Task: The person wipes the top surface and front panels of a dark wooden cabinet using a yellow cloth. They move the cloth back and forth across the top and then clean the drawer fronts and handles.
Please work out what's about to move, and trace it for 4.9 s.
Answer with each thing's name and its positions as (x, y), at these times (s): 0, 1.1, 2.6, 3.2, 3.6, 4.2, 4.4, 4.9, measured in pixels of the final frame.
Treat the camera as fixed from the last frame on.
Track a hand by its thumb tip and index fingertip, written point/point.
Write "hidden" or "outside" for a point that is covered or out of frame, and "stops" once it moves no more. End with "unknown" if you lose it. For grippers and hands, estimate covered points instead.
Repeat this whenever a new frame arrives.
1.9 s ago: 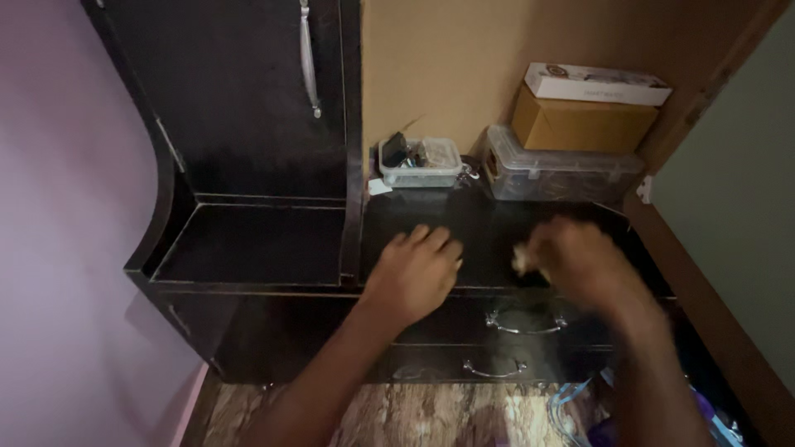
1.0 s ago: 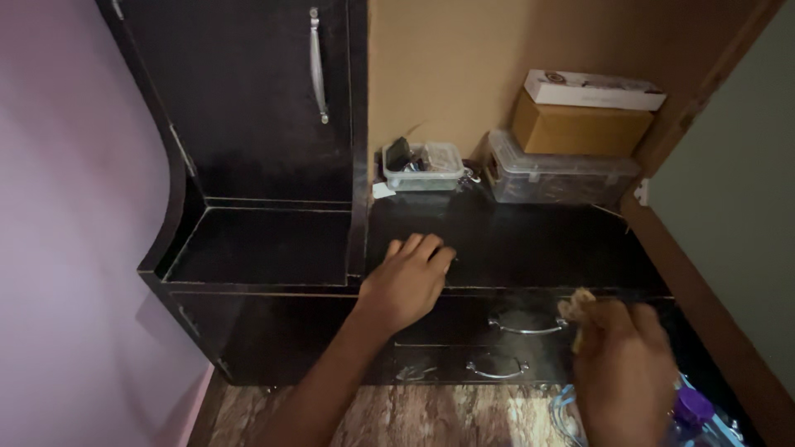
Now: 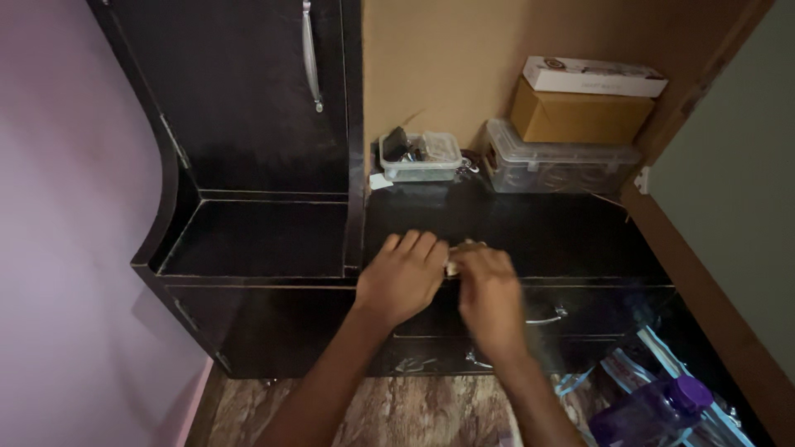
yellow cloth: (461, 255) (507, 249) (468, 247) (554, 241) (402, 238) (393, 235) (420, 237) (472, 239)
left hand: (441, 271)/(440, 253) (400, 289)/(393, 263) stops
right hand: (470, 270)/(456, 257) (524, 265)/(513, 247) (478, 261)/(469, 243) (553, 256)/(548, 242) (422, 258)/(406, 246) (421, 261)/(403, 238) (439, 257)/(425, 243) (486, 252)/(478, 239)

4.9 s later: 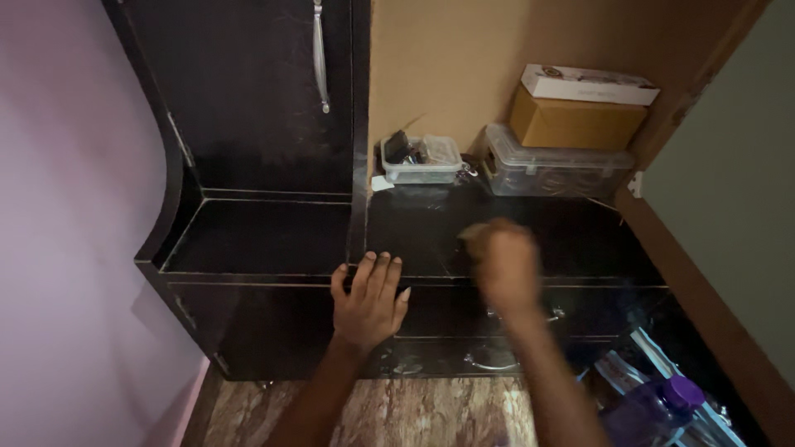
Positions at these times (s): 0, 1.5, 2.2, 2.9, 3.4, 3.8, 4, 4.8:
yellow cloth: (472, 237) hidden (373, 196) (372, 227) (372, 186) (366, 58) (369, 86) (405, 188)
left hand: (404, 288)/(394, 261) (393, 226)/(392, 219) (405, 212)/(400, 211) (397, 235)/(388, 241) (398, 205)/(392, 195) (396, 83)/(389, 69) (398, 131)/(396, 115) (413, 198)/(409, 204)
right hand: (486, 250)/(477, 237) (484, 217)/(482, 207) stops

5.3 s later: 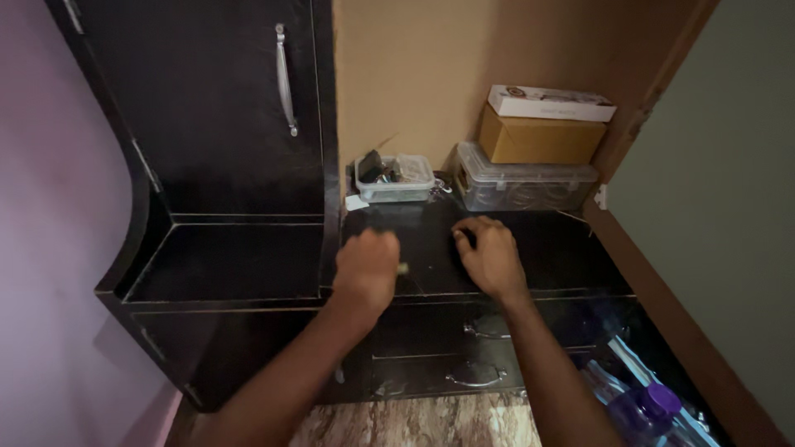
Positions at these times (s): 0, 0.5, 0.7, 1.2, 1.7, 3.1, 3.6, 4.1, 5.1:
yellow cloth: (401, 267) (407, 243) (403, 273) (408, 203) (418, 270) (440, 251) (403, 219) (358, 236) (445, 232)
left hand: (380, 263)/(383, 259) (393, 236)/(393, 239) (392, 271)/(398, 274) (413, 221)/(414, 218) (406, 283)/(415, 280) (434, 282)/(441, 274) (423, 240)/(423, 243) (373, 269)/(374, 257) (450, 257)/(451, 250)

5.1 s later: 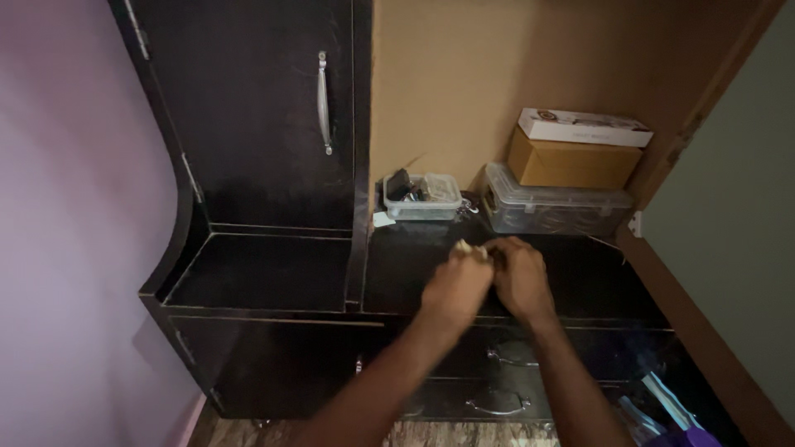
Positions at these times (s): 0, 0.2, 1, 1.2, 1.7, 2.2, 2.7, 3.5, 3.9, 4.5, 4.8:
yellow cloth: (470, 251) (438, 273) (385, 246) (418, 231) (387, 255) (441, 272) (455, 272) (533, 289) (473, 267) (456, 278) (560, 286)
left hand: (474, 276)/(475, 269) (434, 307)/(433, 299) (402, 268)/(401, 260) (439, 250)/(441, 257) (399, 284)/(397, 277) (433, 299)/(436, 297) (463, 271)/(457, 260) (420, 293)/(406, 287) (416, 282)/(405, 281) stops
right hand: (497, 253)/(486, 245) (499, 254)/(485, 247) (506, 259)/(489, 244) (505, 259)/(489, 245) (510, 259)/(492, 241) (509, 257)/(493, 236) (473, 270)/(470, 263) (528, 286)/(535, 286) (490, 275)/(479, 268) (467, 279)/(461, 274) (554, 285)/(560, 289)

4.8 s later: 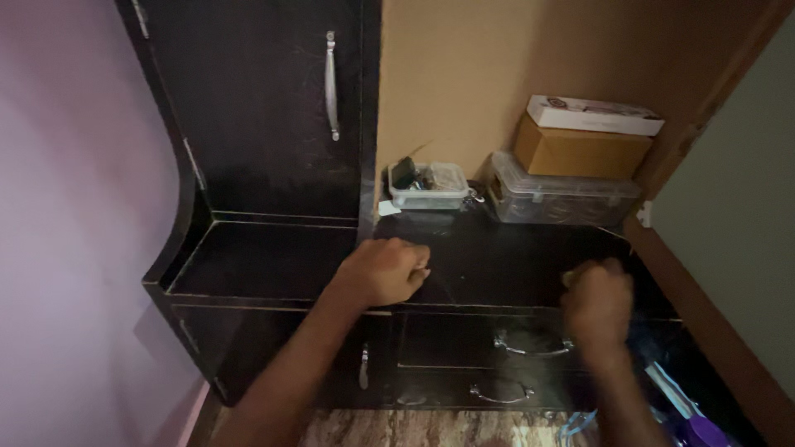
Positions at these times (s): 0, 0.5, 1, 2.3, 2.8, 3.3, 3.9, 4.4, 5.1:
yellow cloth: (573, 277) (503, 274) (424, 270) (480, 270) (559, 277) (537, 257) (455, 266) (457, 284) (475, 281)
right hand: (566, 276)/(572, 280) (507, 279)/(504, 277) (442, 288)/(427, 265) (483, 300)/(469, 281) (556, 287)/(552, 279) (537, 254)/(538, 254) (472, 272)/(465, 258) (478, 296)/(462, 283) (485, 294)/(479, 283)

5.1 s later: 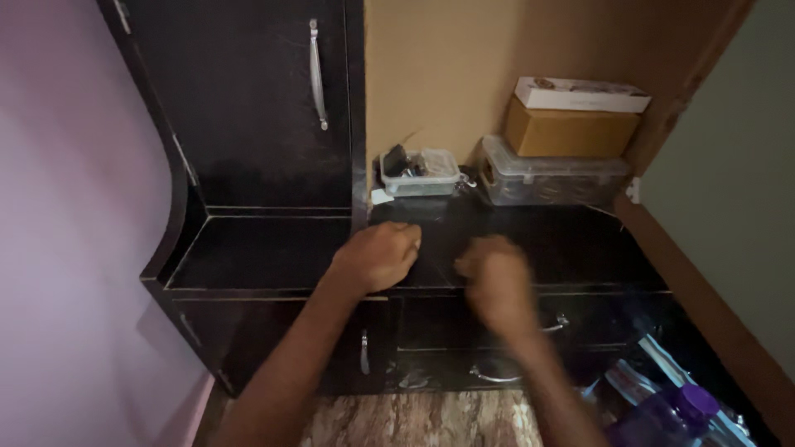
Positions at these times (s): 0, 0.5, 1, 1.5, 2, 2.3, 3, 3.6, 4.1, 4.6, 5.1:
yellow cloth: (466, 263) (429, 245) (430, 245) (428, 245) (430, 244) (428, 245) (441, 249) (485, 247) (428, 243) (546, 252) (480, 258)
thin white stick: (601, 211) (601, 211) (601, 211) (601, 211) (601, 211) (470, 223) hidden hidden hidden hidden hidden
left hand: (412, 247)/(408, 245) (416, 259)/(436, 242) (421, 265)/(428, 244) (422, 264)/(428, 244) (423, 262)/(430, 242) (418, 261)/(426, 243) (415, 256)/(418, 216) (414, 259)/(424, 230) (406, 261)/(414, 232) (411, 258)/(416, 243) (410, 255)/(416, 243)
right hand: (477, 276)/(470, 265) (554, 220)/(552, 218) (571, 226)/(588, 241) (552, 222)/(575, 241) (552, 234)/(546, 221) (485, 234)/(483, 220) (476, 266)/(462, 250) (578, 278)/(566, 241) (442, 277)/(416, 257) (555, 255)/(547, 244) (500, 263)/(495, 246)

